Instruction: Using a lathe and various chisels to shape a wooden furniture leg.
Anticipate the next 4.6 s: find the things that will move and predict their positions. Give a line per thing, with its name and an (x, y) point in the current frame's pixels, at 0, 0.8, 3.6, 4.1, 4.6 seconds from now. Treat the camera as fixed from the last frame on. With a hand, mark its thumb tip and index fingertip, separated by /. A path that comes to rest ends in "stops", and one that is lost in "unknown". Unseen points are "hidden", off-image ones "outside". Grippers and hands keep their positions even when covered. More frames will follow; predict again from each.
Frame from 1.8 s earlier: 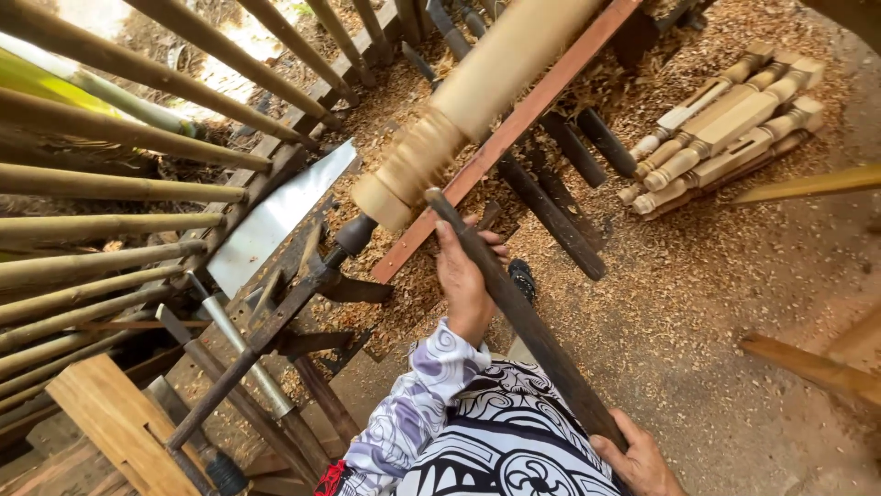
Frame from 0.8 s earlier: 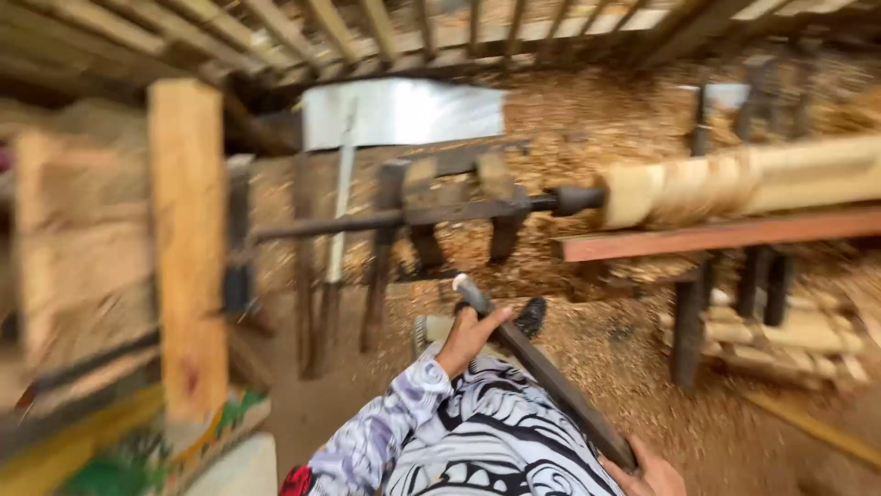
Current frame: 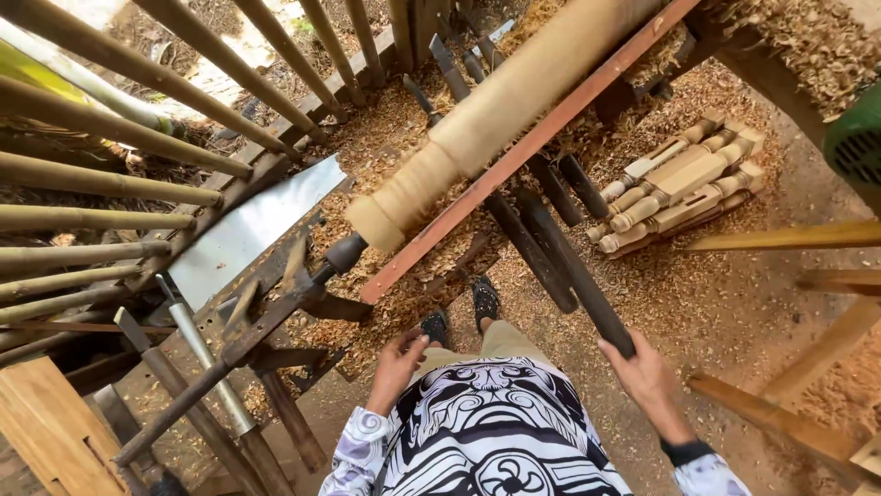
dark wooden-handled chisel: (567, 262) (514, 210) (544, 242) stops
long dark-handled gouge: (523, 241) (523, 241) (558, 359) (556, 362) (552, 375)
left hand: (425, 339)/(423, 335) (441, 363)/(434, 360) (471, 220)/(502, 230) (470, 222)/(499, 232) (479, 223)/(507, 234)
right hand: (605, 347)/(622, 338) (521, 284)/(541, 248) unknown

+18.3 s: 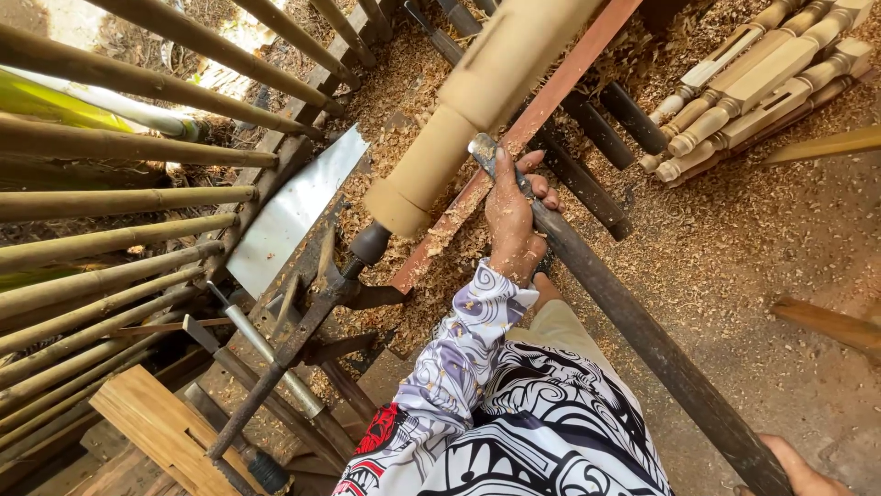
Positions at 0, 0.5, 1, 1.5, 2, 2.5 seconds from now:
long dark-handled gouge: (633, 320) (625, 324) (614, 330) (607, 334) (589, 339) (572, 318)
left hand: (498, 153)/(542, 158) (496, 158)/(536, 164) (491, 167)/(531, 174) (482, 178)/(526, 184) (473, 190)/(514, 197) (470, 198)/(515, 192)

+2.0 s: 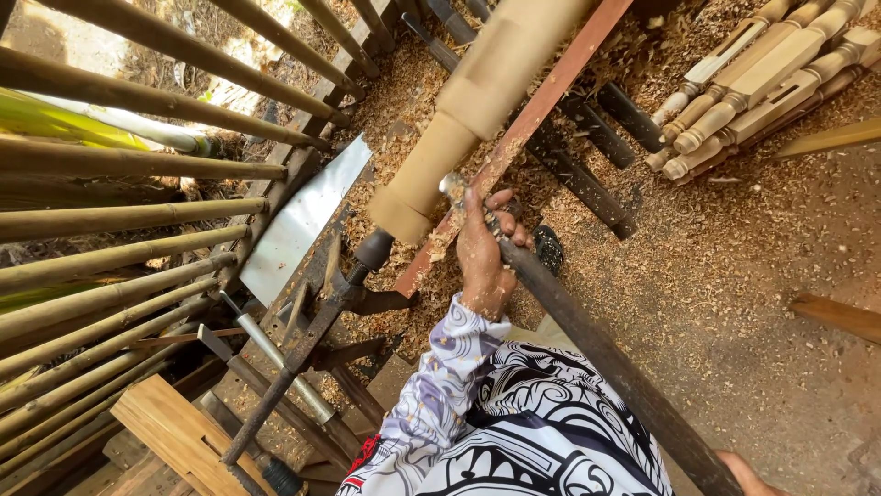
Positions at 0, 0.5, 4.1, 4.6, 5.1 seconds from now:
long dark-handled gouge: (595, 338) (577, 317) (575, 330) (584, 327) (591, 282)
left hand: (468, 193)/(509, 198) (465, 202)/(510, 194) (470, 191)/(515, 198) (480, 206)/(513, 209) (440, 211)/(489, 212)
right hand: (706, 487)/(704, 441) (655, 472)/(664, 435) unknown

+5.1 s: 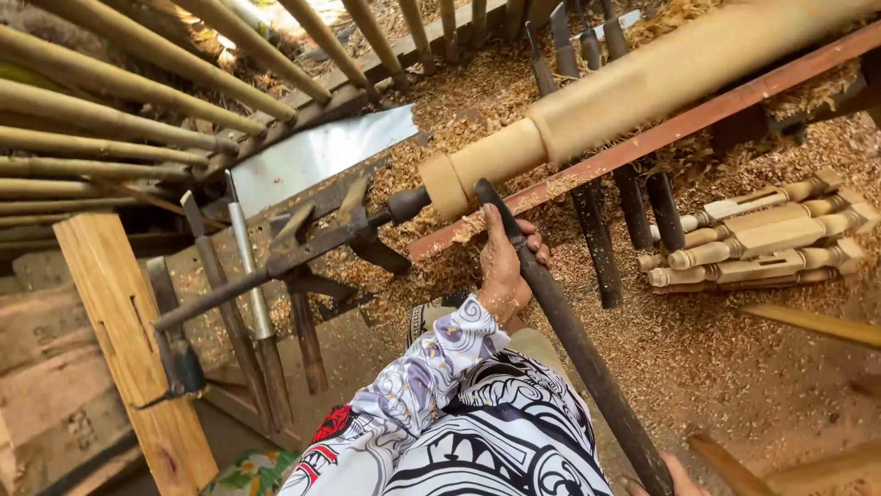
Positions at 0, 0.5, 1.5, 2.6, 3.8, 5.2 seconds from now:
long dark-handled gouge: (574, 338) (582, 324) (589, 319) (603, 306) (606, 342) (615, 241)
silver metal-shafted chisel: (253, 282) (253, 282) (253, 282) (253, 282) (253, 282) (280, 265)
left hand: (486, 207)/(528, 231) (486, 199)/(529, 220) (478, 202)/(523, 220) (468, 204)/(519, 215) (583, 263)/(566, 263) (310, 317)/(301, 320)
right hand: (633, 474)/(653, 453) (656, 472)/(662, 447) (699, 467)/(682, 428) (732, 444)/(735, 419) (636, 455)/(665, 436) (596, 298)/(614, 279)

